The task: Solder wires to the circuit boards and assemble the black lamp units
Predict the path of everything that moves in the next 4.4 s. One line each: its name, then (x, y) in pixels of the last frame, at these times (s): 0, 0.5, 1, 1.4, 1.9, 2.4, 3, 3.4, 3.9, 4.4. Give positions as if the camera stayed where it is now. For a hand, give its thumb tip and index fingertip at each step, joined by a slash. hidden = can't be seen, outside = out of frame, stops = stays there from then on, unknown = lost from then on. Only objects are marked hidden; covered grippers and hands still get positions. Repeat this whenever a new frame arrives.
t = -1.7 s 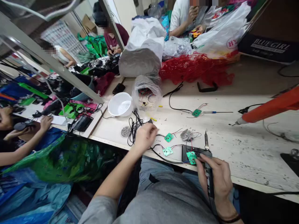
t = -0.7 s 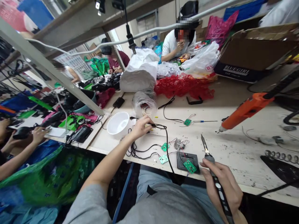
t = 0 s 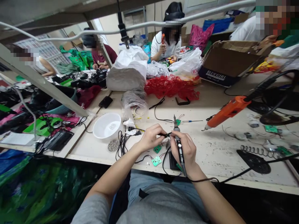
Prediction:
soldering iron: (179, 148) (184, 143) (177, 147) (180, 147) (178, 150) (185, 147) outside outside (254, 150) (254, 150)
black cable with green circuit board attached: (167, 136) (168, 137) (166, 139) (165, 137) (165, 141) (166, 142) (169, 142) (164, 144) stops
left hand: (163, 134)/(166, 135) (169, 142)/(168, 136) (165, 140)/(166, 140) (162, 138)/(159, 135) (163, 142)/(159, 141) (162, 141)/(163, 143) (158, 139)/(160, 140) (154, 142)/(153, 144) (154, 145)/(155, 143) (157, 144)/(159, 144)
right hand: (172, 136)/(170, 132) (176, 136)/(178, 131) (173, 139)/(171, 137) (172, 136)/(173, 133) (171, 141)/(170, 138) (173, 141)/(173, 139) outside unknown

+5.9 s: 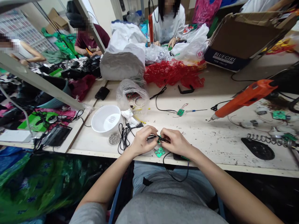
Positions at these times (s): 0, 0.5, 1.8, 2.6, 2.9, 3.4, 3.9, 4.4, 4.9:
black cable with green circuit board attached: (160, 138) (161, 139) (160, 140) (160, 140) (157, 138) (161, 138) (162, 138) (159, 137) (161, 131)
left hand: (157, 137)/(156, 137) (154, 137)/(157, 138) (155, 138)/(156, 140) (155, 138)/(157, 138) (149, 132)/(152, 130) (151, 136)/(160, 135) (153, 135)/(161, 134) (160, 139)/(158, 136) (157, 131)/(158, 130)
right hand: (163, 141)/(164, 140) (162, 139)/(161, 139) (163, 140)/(162, 141) (163, 140)/(160, 141) (162, 141)/(160, 143) (163, 140)/(162, 139) (165, 137)/(163, 140) (162, 136)/(160, 139) (163, 130)/(159, 131)

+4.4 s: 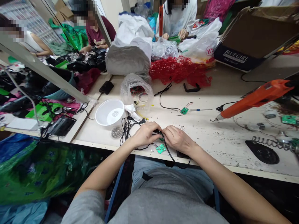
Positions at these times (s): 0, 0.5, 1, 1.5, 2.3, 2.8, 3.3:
black cable with green circuit board attached: (162, 133) (163, 128) (182, 123) (200, 112) hidden hidden outside
left hand: (162, 135)/(161, 132) (160, 128)/(161, 127) (171, 120)/(168, 121) (191, 107)/(184, 106) unknown
right hand: (164, 133)/(162, 136) (166, 127)/(162, 128) (182, 119)/(181, 122) (204, 109)/(206, 112) unknown

